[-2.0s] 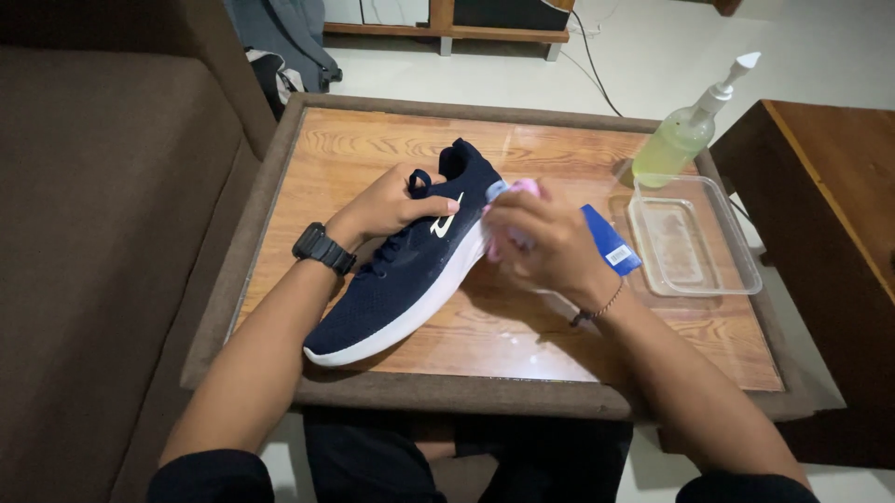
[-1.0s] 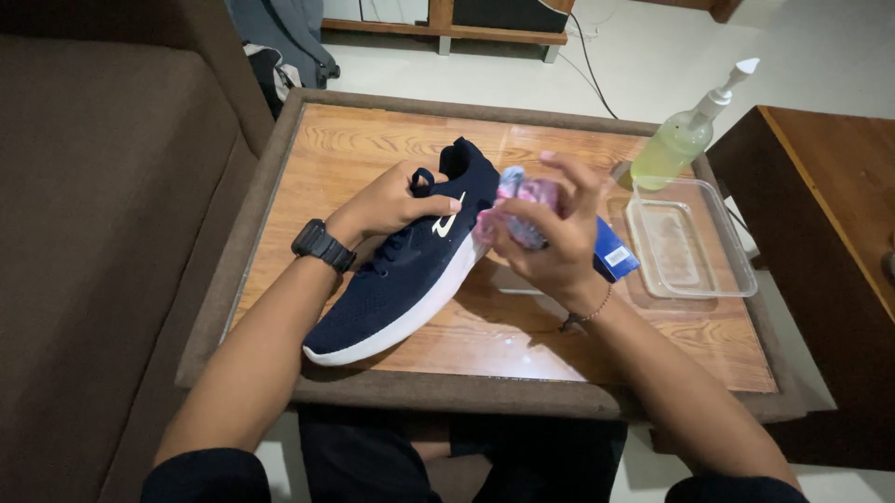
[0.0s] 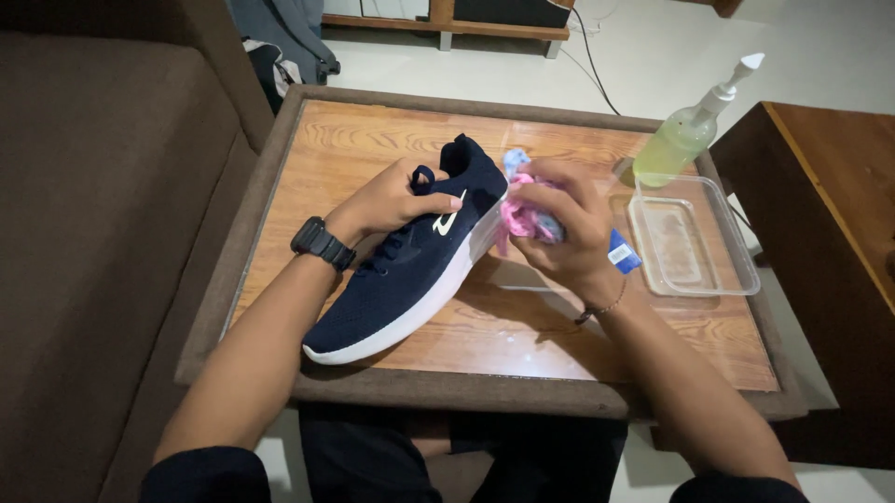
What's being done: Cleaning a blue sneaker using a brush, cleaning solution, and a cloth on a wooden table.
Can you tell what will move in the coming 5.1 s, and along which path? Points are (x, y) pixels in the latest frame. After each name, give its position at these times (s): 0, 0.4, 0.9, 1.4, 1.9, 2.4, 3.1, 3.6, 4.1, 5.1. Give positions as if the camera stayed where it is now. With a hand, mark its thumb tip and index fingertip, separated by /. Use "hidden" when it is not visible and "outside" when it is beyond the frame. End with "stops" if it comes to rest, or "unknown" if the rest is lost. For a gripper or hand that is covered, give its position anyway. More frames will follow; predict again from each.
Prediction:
pink and blue cloth: (526, 207) (506, 220) (503, 237) (518, 240) (518, 234) (519, 244) (591, 170) (595, 178) stops
blue shoe brush: (618, 247) (618, 247) (618, 247) (618, 247) (618, 247) (618, 247) (618, 247) (618, 247) (600, 257) (598, 243)
left hand: (463, 206)/(435, 213) (462, 205)/(432, 211) (460, 205)/(428, 211) (458, 206)/(430, 214) (465, 208)/(436, 212) (445, 212)/(442, 209) (433, 209)/(430, 212) (434, 208)/(432, 210) (439, 209)/(431, 214) (452, 206)/(438, 211)
right hand: (504, 218)/(506, 193) (478, 231)/(485, 212) (480, 264)/(483, 241) (484, 249)/(489, 227) (500, 229)/(503, 222) (487, 248)/(492, 225) (572, 181)/(585, 147) (586, 179)/(590, 166) (563, 230)/(576, 213) (624, 132)/(569, 167)

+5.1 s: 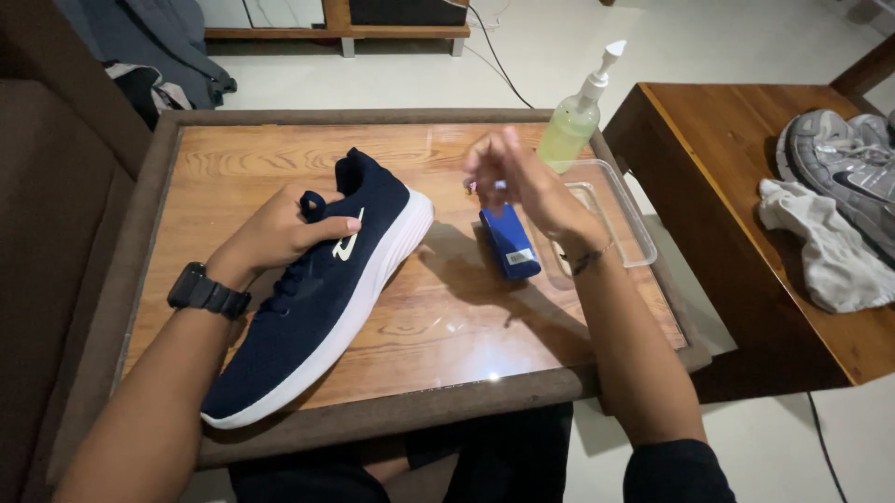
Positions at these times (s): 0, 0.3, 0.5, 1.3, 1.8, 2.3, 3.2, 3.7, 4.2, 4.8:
navy sneaker with white sole: (322, 289) (322, 290) (322, 288) (338, 286) (329, 280) (327, 281) (329, 274) stops
blue shoe brush: (509, 240) (509, 240) (509, 240) (481, 235) (571, 175) (575, 191) (512, 162) (376, 288) (396, 267) (401, 286)
left hand: (359, 225)/(345, 232) (354, 228)/(338, 238) (358, 228)/(339, 238) (365, 220)/(330, 226) (356, 213)/(313, 228) (352, 214)/(308, 229) (353, 212)/(327, 219) (351, 207)/(328, 219) (358, 210)/(326, 226) (360, 211)/(326, 228)
right hand: (509, 132)/(468, 171) (566, 104)/(455, 116) (579, 98)/(461, 111) (482, 256)/(478, 208) (560, 200)/(567, 163) (564, 217)/(572, 184) (509, 196)/(504, 134) (403, 306)/(368, 247) (420, 290)/(394, 249) (422, 312)/(393, 278)

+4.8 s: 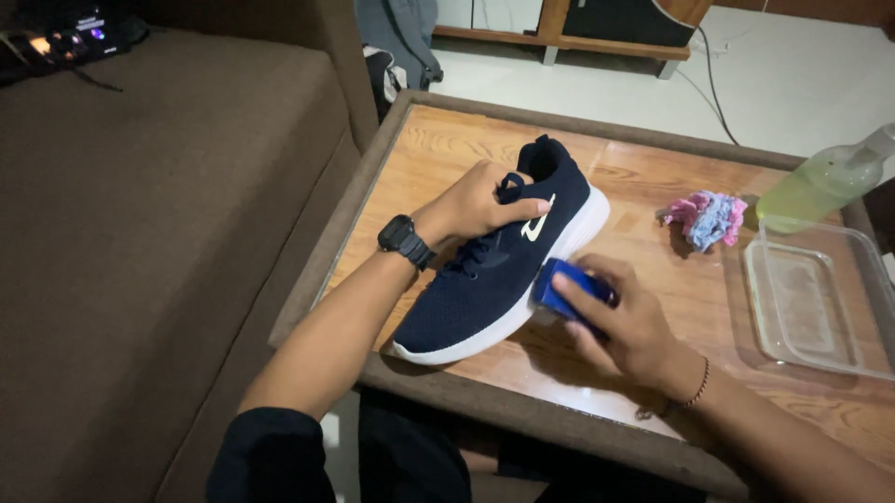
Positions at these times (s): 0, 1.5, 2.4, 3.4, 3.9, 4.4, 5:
blue shoe brush: (573, 292) (572, 296) (577, 282) (578, 273) (593, 285) (600, 283) (604, 282)
left hand: (547, 210)/(509, 217) (549, 207)/(507, 215) (551, 208)/(509, 214) (546, 205)/(510, 214) (551, 217)/(523, 222) (535, 208)/(525, 212) (538, 215)/(529, 209)
right hand: (573, 326)/(557, 283) (568, 328)/(551, 287) (573, 315)/(560, 271) (571, 310)/(556, 265) (583, 305)/(571, 256) (585, 303)/(582, 255) (589, 305)/(588, 252)

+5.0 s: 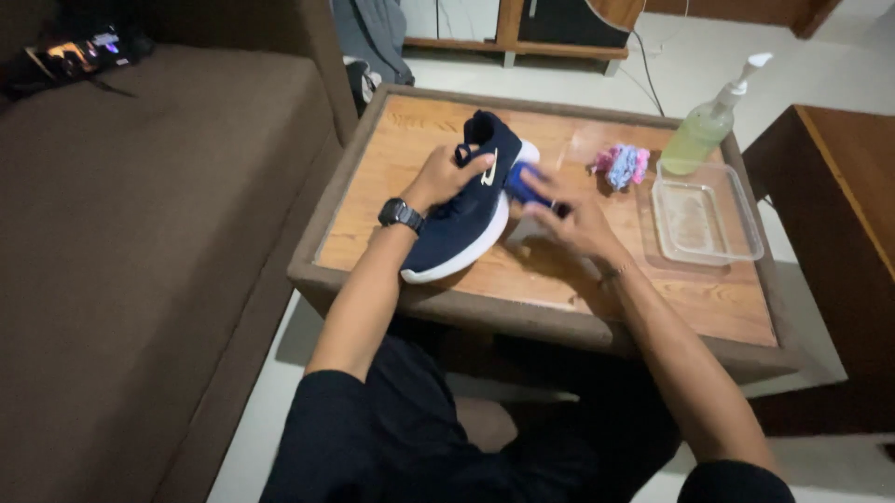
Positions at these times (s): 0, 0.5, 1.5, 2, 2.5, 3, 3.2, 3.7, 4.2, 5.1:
blue shoe brush: (533, 190) (542, 179) (543, 189) (730, 169) (704, 199) (700, 199) (730, 180) (700, 166) (540, 162) (547, 163)
left hand: (491, 161)/(486, 161) (493, 162)/(483, 171) (482, 162)/(478, 172) (480, 154)/(463, 173) (474, 156)/(449, 174) (477, 154)/(444, 170) (477, 154)/(444, 170) (476, 156)/(451, 171) (479, 159)/(444, 174) (482, 169)/(463, 186)
right hand: (525, 209)/(520, 169) (532, 203)/(530, 163) (526, 207)/(520, 169) (713, 177)/(724, 154) (691, 208)/(692, 194) (689, 210)/(690, 196) (712, 188)/(724, 167) (689, 178)/(703, 149) (532, 177)/(524, 152) (534, 181)/(532, 155)

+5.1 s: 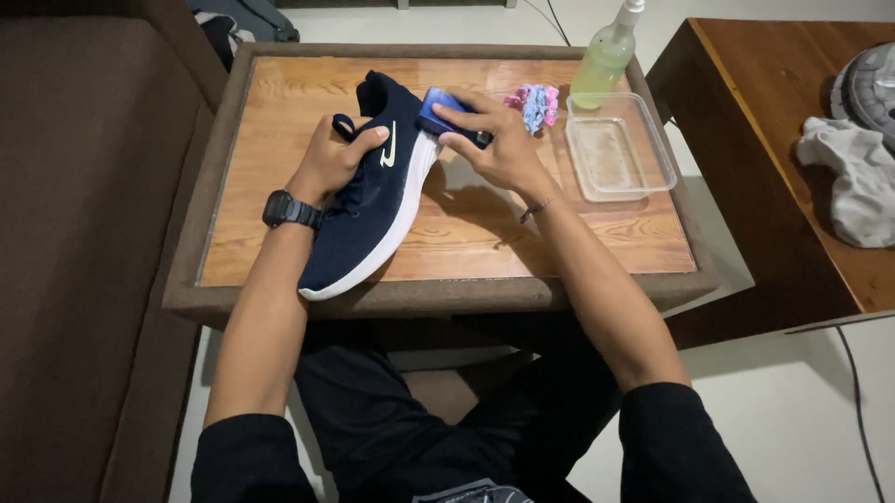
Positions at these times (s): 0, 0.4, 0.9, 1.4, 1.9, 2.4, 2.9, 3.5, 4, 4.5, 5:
pink and blue cloth: (534, 106) (534, 106) (534, 106) (534, 106) (534, 106) (534, 106) (534, 106) (534, 106) (534, 106) (513, 108) (480, 100)
blue shoe brush: (452, 117) (454, 120) (459, 132) (471, 123) (455, 151) (452, 150) (456, 129) (439, 167) (527, 150) (535, 169) (535, 169)
left hand: (383, 133)/(366, 157) (384, 131)/(364, 161) (379, 131)/(364, 157) (379, 130)/(356, 155) (373, 125)/(353, 157) (372, 127)/(362, 154) (373, 128)/(359, 157) (370, 125)/(351, 157) (372, 129)/(355, 154) (373, 131)/(354, 155) (374, 129)/(328, 152)
right hand: (442, 140)/(433, 109) (446, 142)/(437, 111) (449, 156)/(439, 124) (455, 148)/(444, 117) (440, 184)/(427, 152) (438, 180)/(424, 153) (442, 160)/(432, 126) (428, 203)/(410, 166) (511, 157)/(519, 125) (518, 99)/(514, 71) (476, 97)/(476, 96)

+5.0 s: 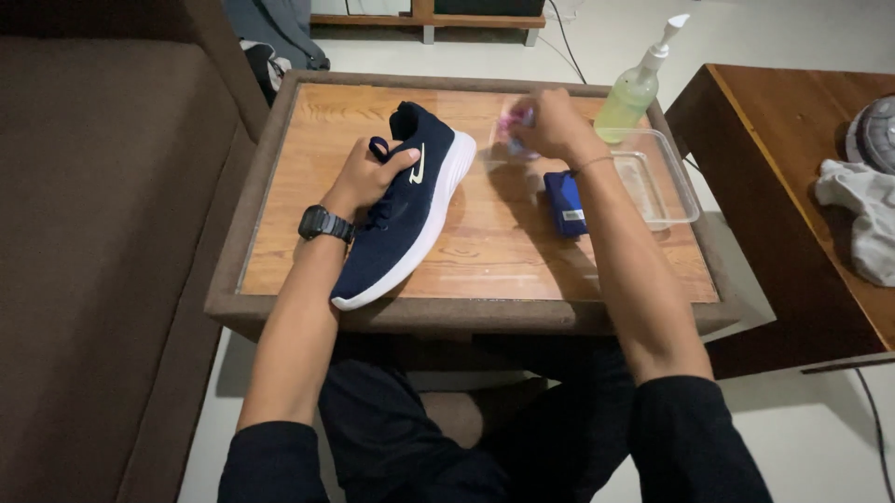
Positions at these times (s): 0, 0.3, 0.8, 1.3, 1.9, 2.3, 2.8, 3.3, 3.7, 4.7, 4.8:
pink and blue cloth: (516, 130) (485, 116) (470, 140) (478, 138) (465, 152) (460, 196) (479, 166) (468, 202) (487, 175) (497, 125) (481, 139)
right hand: (511, 127)/(510, 126) (490, 108)/(482, 70) (463, 162)/(457, 128) (482, 152)/(469, 122) (471, 167)/(454, 143) (457, 213)/(441, 189) (471, 176)/(461, 159) (473, 216)/(442, 205) (484, 183)/(461, 169) (497, 134)/(496, 98) (479, 138)/(476, 117)

